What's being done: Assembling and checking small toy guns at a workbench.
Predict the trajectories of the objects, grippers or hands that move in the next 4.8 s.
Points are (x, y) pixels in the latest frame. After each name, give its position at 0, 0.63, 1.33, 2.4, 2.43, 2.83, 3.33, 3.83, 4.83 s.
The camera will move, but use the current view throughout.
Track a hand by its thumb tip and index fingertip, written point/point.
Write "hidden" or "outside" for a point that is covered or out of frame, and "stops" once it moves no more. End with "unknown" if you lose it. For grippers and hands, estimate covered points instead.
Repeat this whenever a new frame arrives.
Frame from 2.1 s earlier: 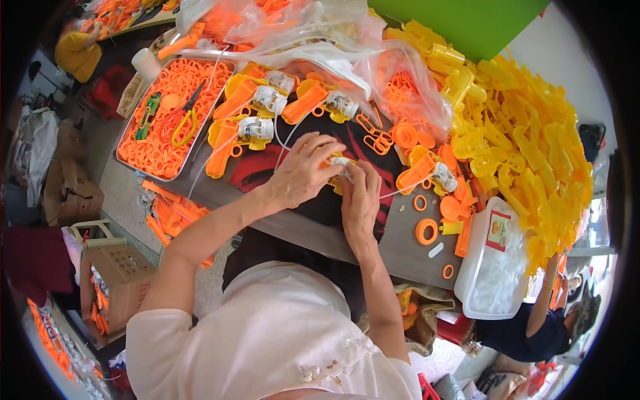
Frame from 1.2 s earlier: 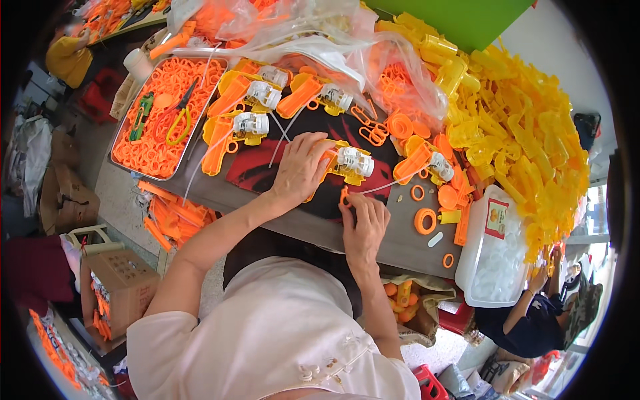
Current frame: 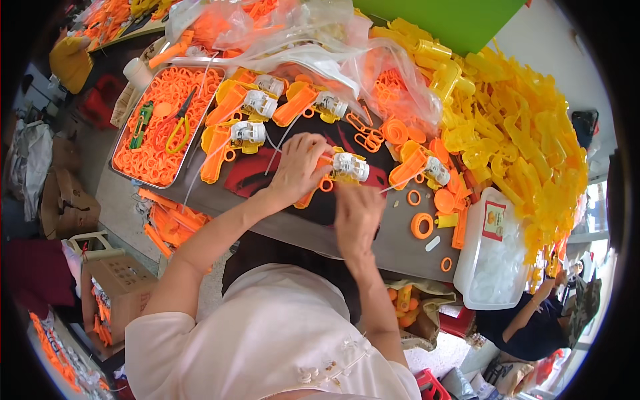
yellow and orange toy gun assembly: (333, 168) (324, 163) (323, 166) (364, 127) (363, 126) (368, 131) (382, 134) (391, 145) (391, 145)
small orange ring trigger: (326, 184) (324, 184) (321, 185) (349, 156) (350, 155) (359, 146) (374, 146) hidden hidden
yellow toy gun half shell: hidden hidden hidden hidden hidden hidden (510, 118) (344, 175) (316, 166)
left hand: (329, 167)/(327, 152) (334, 184)/(338, 176) (318, 161)/(325, 146) (344, 162)/(359, 137) (345, 162)/(359, 137) (346, 165)/(361, 140) (358, 159)/(370, 137) (343, 186)/(329, 144) (201, 51)/(203, 47)
right hand: (340, 198)/(339, 183) (346, 180)/(349, 161) (338, 178)/(350, 161) (404, 128)/(410, 125) (422, 124)/(426, 123) (474, 128)/(476, 123) (519, 113)/(514, 106) (361, 161)/(355, 156) (350, 183)/(350, 169)

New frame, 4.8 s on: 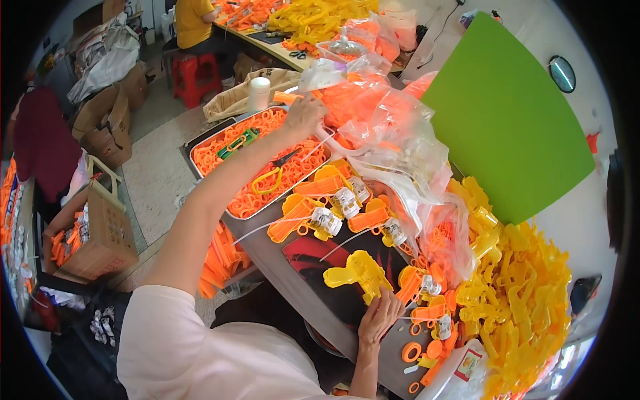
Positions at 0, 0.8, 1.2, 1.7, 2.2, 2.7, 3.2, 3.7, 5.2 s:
white motor unit with orange grip and tube: (297, 100) (326, 99) (367, 154) (417, 280) (415, 361) (393, 331) (387, 322) (384, 323) (383, 301)
left hand: (320, 118)/(323, 116) (319, 108)/(320, 96) (379, 153)/(371, 128) (402, 282)/(403, 265) (376, 254)/(377, 240) (356, 268)/(360, 252) (361, 265)/(369, 259) (359, 270)/(366, 261) (360, 296)/(362, 282)
right hand: (375, 298)/(382, 287) (374, 297)/(378, 291) (387, 294)/(391, 288) (404, 275)/(415, 270) (459, 330)/(449, 333) (368, 289)/(368, 289) (367, 293)/(367, 296) (365, 291)/(369, 295) (364, 311)/(379, 298)

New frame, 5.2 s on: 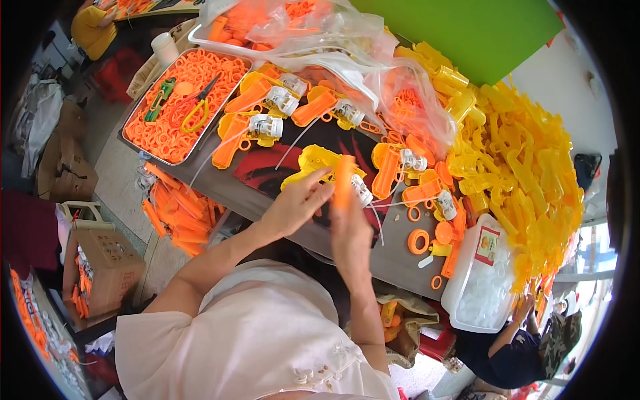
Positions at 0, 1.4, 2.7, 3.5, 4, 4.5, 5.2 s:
white motor unit with orange grip and tube: (350, 186) (329, 172) stops
left hand: (330, 191)/(330, 176) (314, 187)/(313, 164) (309, 184)/(307, 178) (307, 184)/(306, 178) (307, 185)/(305, 179) (308, 185)/(308, 178) (309, 185)/(311, 177)
right hand: (341, 207)/(354, 187) (341, 172)/(336, 161) (340, 183)/(342, 162) (337, 182)/(339, 167) stops

